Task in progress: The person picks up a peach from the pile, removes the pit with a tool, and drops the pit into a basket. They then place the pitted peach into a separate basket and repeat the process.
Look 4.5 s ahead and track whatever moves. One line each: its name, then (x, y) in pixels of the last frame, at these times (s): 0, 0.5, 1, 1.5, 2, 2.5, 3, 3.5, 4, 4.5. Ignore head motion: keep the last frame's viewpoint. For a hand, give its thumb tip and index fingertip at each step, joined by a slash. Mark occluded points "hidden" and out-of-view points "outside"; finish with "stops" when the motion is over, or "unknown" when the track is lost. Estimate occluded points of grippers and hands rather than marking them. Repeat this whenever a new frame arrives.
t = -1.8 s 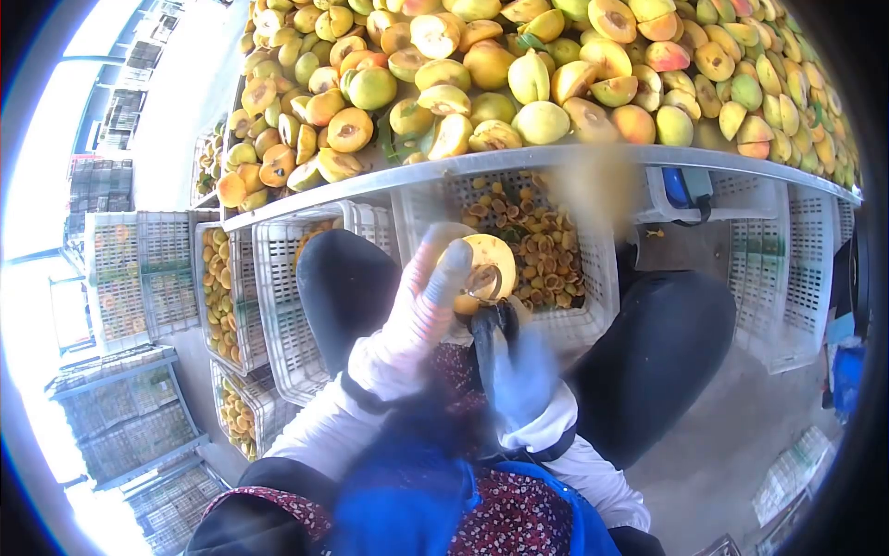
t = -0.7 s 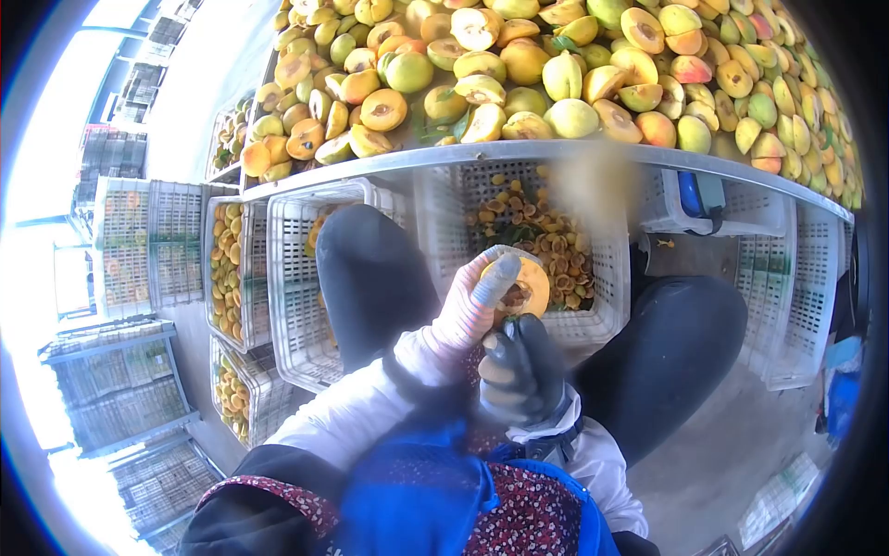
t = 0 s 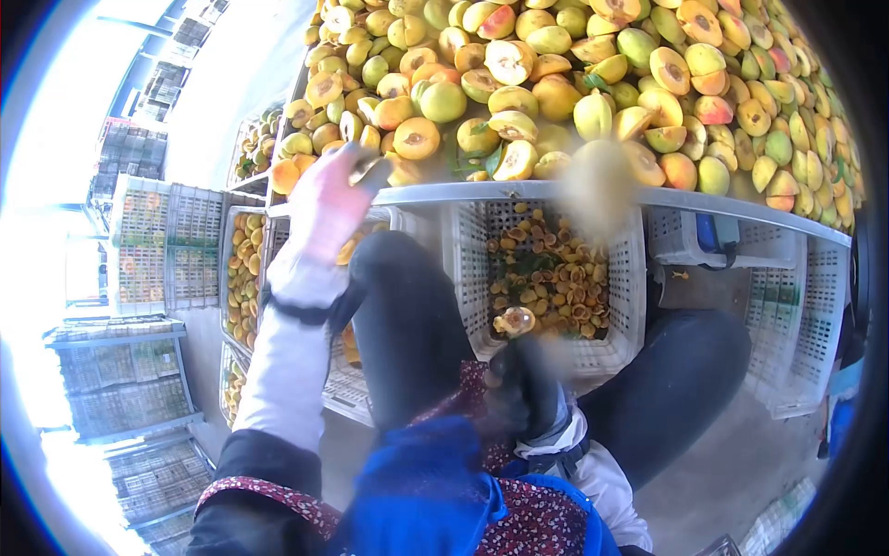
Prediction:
black-handled metal pitting tool: (517, 341) (553, 325) (530, 325) (529, 350) (531, 368) (531, 343) (539, 320) (532, 323) (554, 352) (544, 351)
orange-yellow peach half: (417, 138) (470, 158) (512, 290) (519, 322) (537, 327) (345, 261) hidden hidden hidden hidden
pale yellow peach half: hidden hidden (438, 164) (438, 164) (438, 164) (438, 164) (458, 152) (519, 291) (559, 322) (547, 324)
brown peach pit: (515, 321) (556, 303) hidden hidden hidden hidden hidden hidden hidden hidden
brown peach pit: hidden hidden hidden (520, 328) (542, 339) (533, 323) (539, 301) hidden hidden hidden
left hand: (386, 170)/(371, 156) (482, 166)/(465, 133) (515, 264)/(521, 258) (532, 294)/(541, 303) (547, 308)/(556, 305) (348, 233)/(339, 234) (464, 163)/(455, 128) (524, 272)/(526, 260) (550, 309)/(557, 307) (541, 295)/(555, 298)
right hand: (532, 340)/(504, 370) (569, 332)/(535, 364) (533, 337)/(538, 315) (515, 363)/(533, 351) (553, 353)/(527, 393) (550, 338)/(522, 372) (549, 320)/(517, 347) (519, 342)/(543, 324) (536, 353)/(553, 342) (539, 359)/(555, 348)

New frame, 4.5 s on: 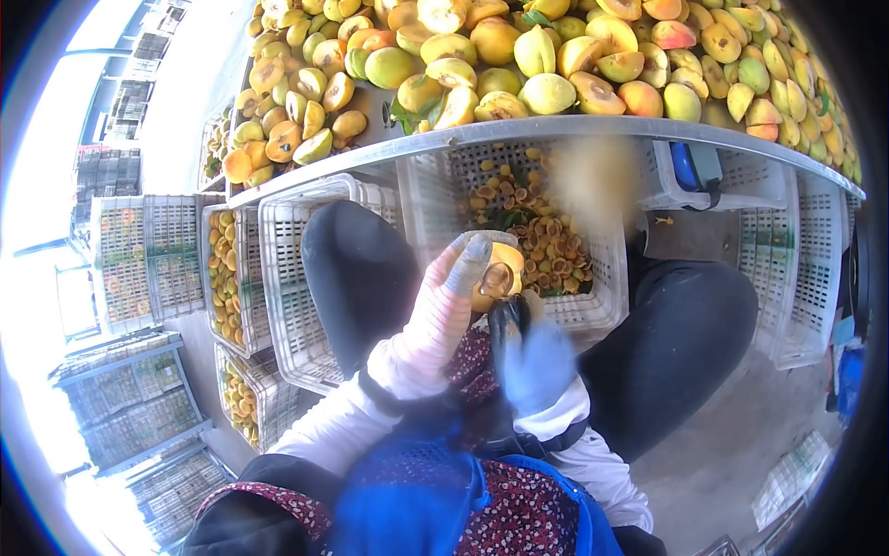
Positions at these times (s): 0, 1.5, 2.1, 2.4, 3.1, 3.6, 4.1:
black-handled metal pitting tool: (504, 306) (498, 280) (521, 270) (520, 270) (497, 296) (501, 304) (504, 311)
yellow-green peach half: (420, 93) (420, 93) (412, 106) (430, 89) (483, 267) (500, 270) (504, 268)
left hand: (486, 241)/(507, 245) (390, 116)/(376, 89) (420, 122)/(412, 95) (441, 104)/(423, 81) (469, 228)/(494, 236) (495, 246)/(504, 245) (497, 255)/(503, 247)
right hand: (498, 316)/(518, 303) (500, 291)/(481, 318) (516, 286)/(494, 300) (521, 280)/(497, 293) (492, 316)/(511, 298) (493, 342)/(502, 315) (494, 337)/(495, 322)

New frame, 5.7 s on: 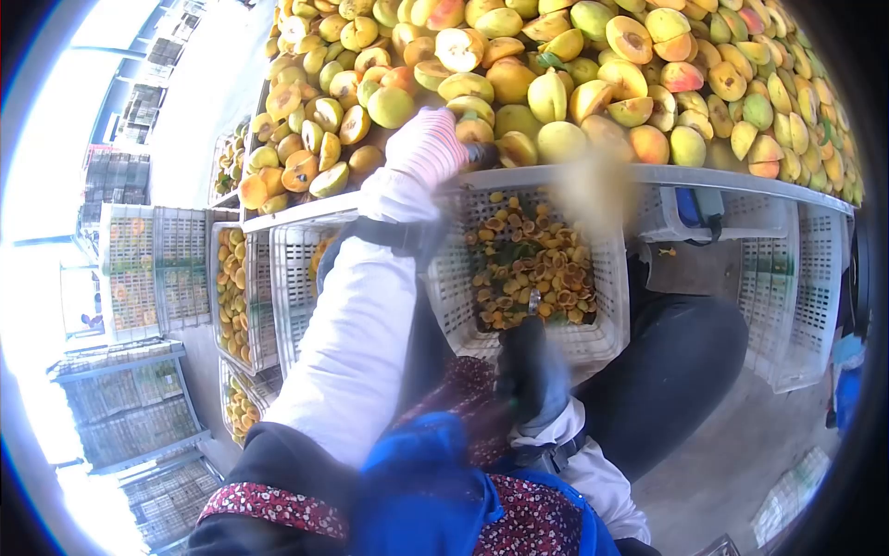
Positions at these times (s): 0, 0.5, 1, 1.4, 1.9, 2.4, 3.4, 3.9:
black-handled metal pitting tool: (533, 314) (523, 318) (524, 338) (519, 350) (527, 335) (522, 310) (513, 327) (521, 339)
yellow peach half with leaf: (474, 136) (515, 285) (528, 305) (528, 315) (400, 299) hidden hidden hidden
round green peach half: (390, 107) (390, 107) (390, 107) (390, 107) (390, 107) (402, 99) (504, 290) (514, 306)
left hand: (475, 149)/(448, 130) (506, 263)/(518, 254) (514, 288)/(526, 279) (538, 297)/(543, 291) (360, 272)/(380, 263) (405, 105)/(391, 86) (508, 283)/(516, 251) (513, 281)/(528, 276)
right hand: (532, 330)/(508, 340) (513, 339)/(522, 320) (509, 362)/(526, 336) (535, 351)/(505, 373) (543, 334)/(524, 358) (526, 316)/(500, 339) (507, 343)/(518, 314) (514, 354)/(524, 327)

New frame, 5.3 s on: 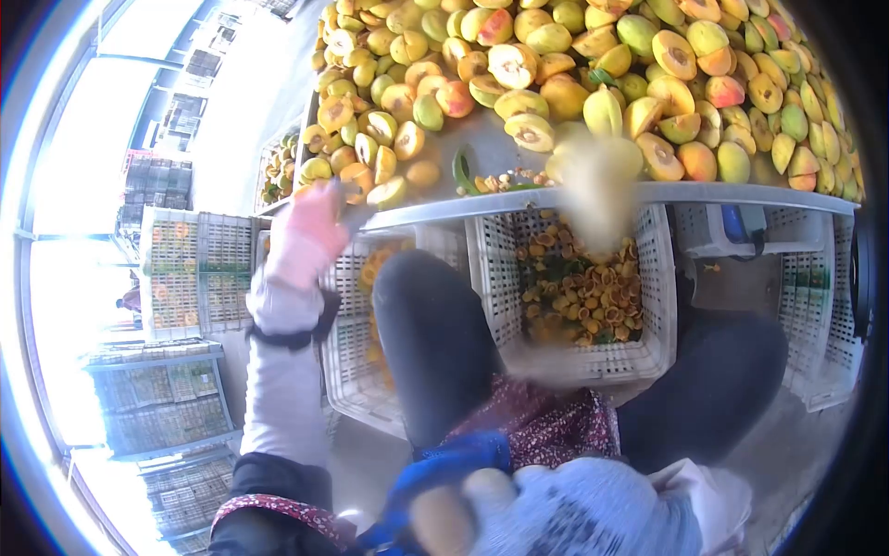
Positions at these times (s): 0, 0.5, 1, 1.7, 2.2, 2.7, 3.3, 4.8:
black-handled metal pitting tool: hidden hidden (559, 328) (561, 371) (560, 357) (568, 334) (601, 323) (569, 348)
yellow peach half: (408, 140) (420, 145) (556, 289) (576, 340) (414, 302) hidden hidden hidden
small orange peach half: (422, 174) (422, 174) (422, 174) (422, 174) (422, 174) (440, 176) (526, 299) hidden
greenish peach half: (388, 192) (388, 192) (388, 192) (388, 192) (388, 192) (388, 192) (388, 192) (564, 316)
brown peach pit: hidden hidden hidden hidden (562, 334) (568, 314) hidden hidden
left hand: (370, 211)/(346, 197) (430, 154)/(426, 128) (562, 260)/(554, 257) (576, 310)/(584, 315) (400, 272)/(416, 266) (436, 182)/(418, 165) (530, 287)/(536, 290) (563, 293)/(572, 287)
right hand: outside/(460, 508) (414, 482)/(435, 433) (562, 354)/(574, 334) (569, 378)/(544, 399) (579, 352)/(556, 381) (569, 338)/(545, 360) (597, 332)/(568, 355) (562, 367)/(577, 347)

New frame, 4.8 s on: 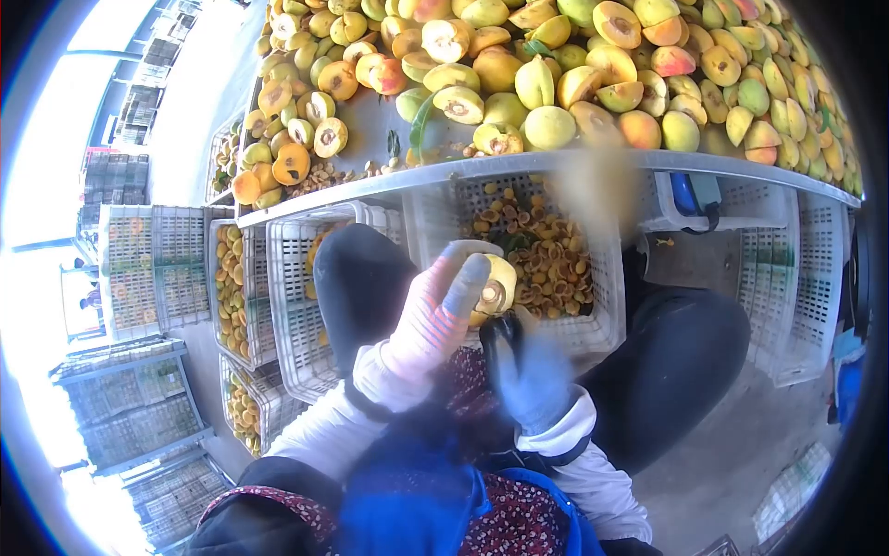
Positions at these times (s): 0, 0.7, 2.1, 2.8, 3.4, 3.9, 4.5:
black-handled metal pitting tool: (497, 321) (507, 338) (517, 334) (511, 341) (491, 324) (489, 305) (487, 320)
greenish peach half: (490, 288) (504, 306) (512, 299) (516, 310) (284, 265) hidden hidden
orange-yellow peach half: (331, 136) (331, 136) (331, 136) (331, 136) (331, 136) (367, 123) (473, 284)
brown peach pit: (490, 295) hidden hidden (512, 316) (492, 301) (488, 283) hidden
left hand: (483, 263)/(497, 257) (502, 280)/(512, 286) (513, 286)/(516, 271) (520, 282)/(537, 287) (298, 249)/(287, 244) (389, 145)/(381, 118) (465, 261)/(478, 260)
right hand: (490, 340)/(507, 320) (493, 363)/(498, 336) (501, 358)/(513, 331) (528, 333)/(503, 367) (503, 324)/(476, 355) (499, 315)/(469, 345) (476, 338)/(485, 320)

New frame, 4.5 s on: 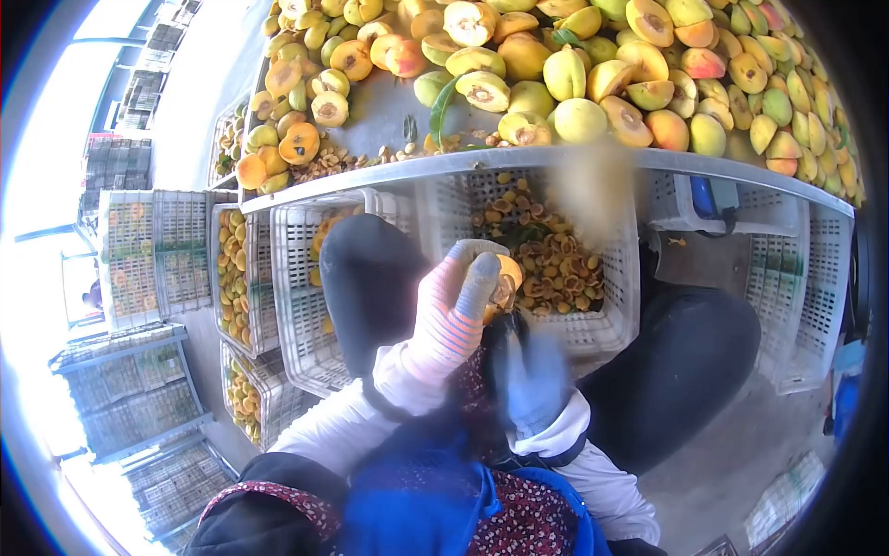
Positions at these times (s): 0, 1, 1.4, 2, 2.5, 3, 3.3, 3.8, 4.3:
black-handled metal pitting tool: (508, 320) (502, 345) (500, 346) (507, 348) (528, 340) (521, 305) (542, 289) (516, 319) (525, 334)
orange-yellow peach half: (500, 284) (502, 308) (508, 312) (513, 310) (475, 304) hidden hidden hidden hidden
yellow peach half: (329, 108) (329, 108) (329, 108) (329, 108) (329, 108) (329, 108) (377, 102) (508, 280) (528, 305)
brown peach pit: hidden hidden hidden hidden hidden hidden hidden (515, 289) (521, 310)
left hand: (492, 259)/(504, 257) (517, 297)/(521, 289) (506, 292)/(519, 299) (509, 283)/(528, 293) (453, 267)/(475, 276) (315, 120)/(297, 113) (388, 112)/(367, 102) (496, 243)/(514, 245) (521, 268)/(531, 282)
right hand: (498, 339)/(506, 319) (519, 336)/(497, 369) (518, 338)/(494, 376) (525, 338)/(501, 377) (539, 329)/(517, 370) (526, 311)/(500, 341) (536, 305)/(506, 323) (509, 341)/(530, 311) (515, 353)/(518, 333)

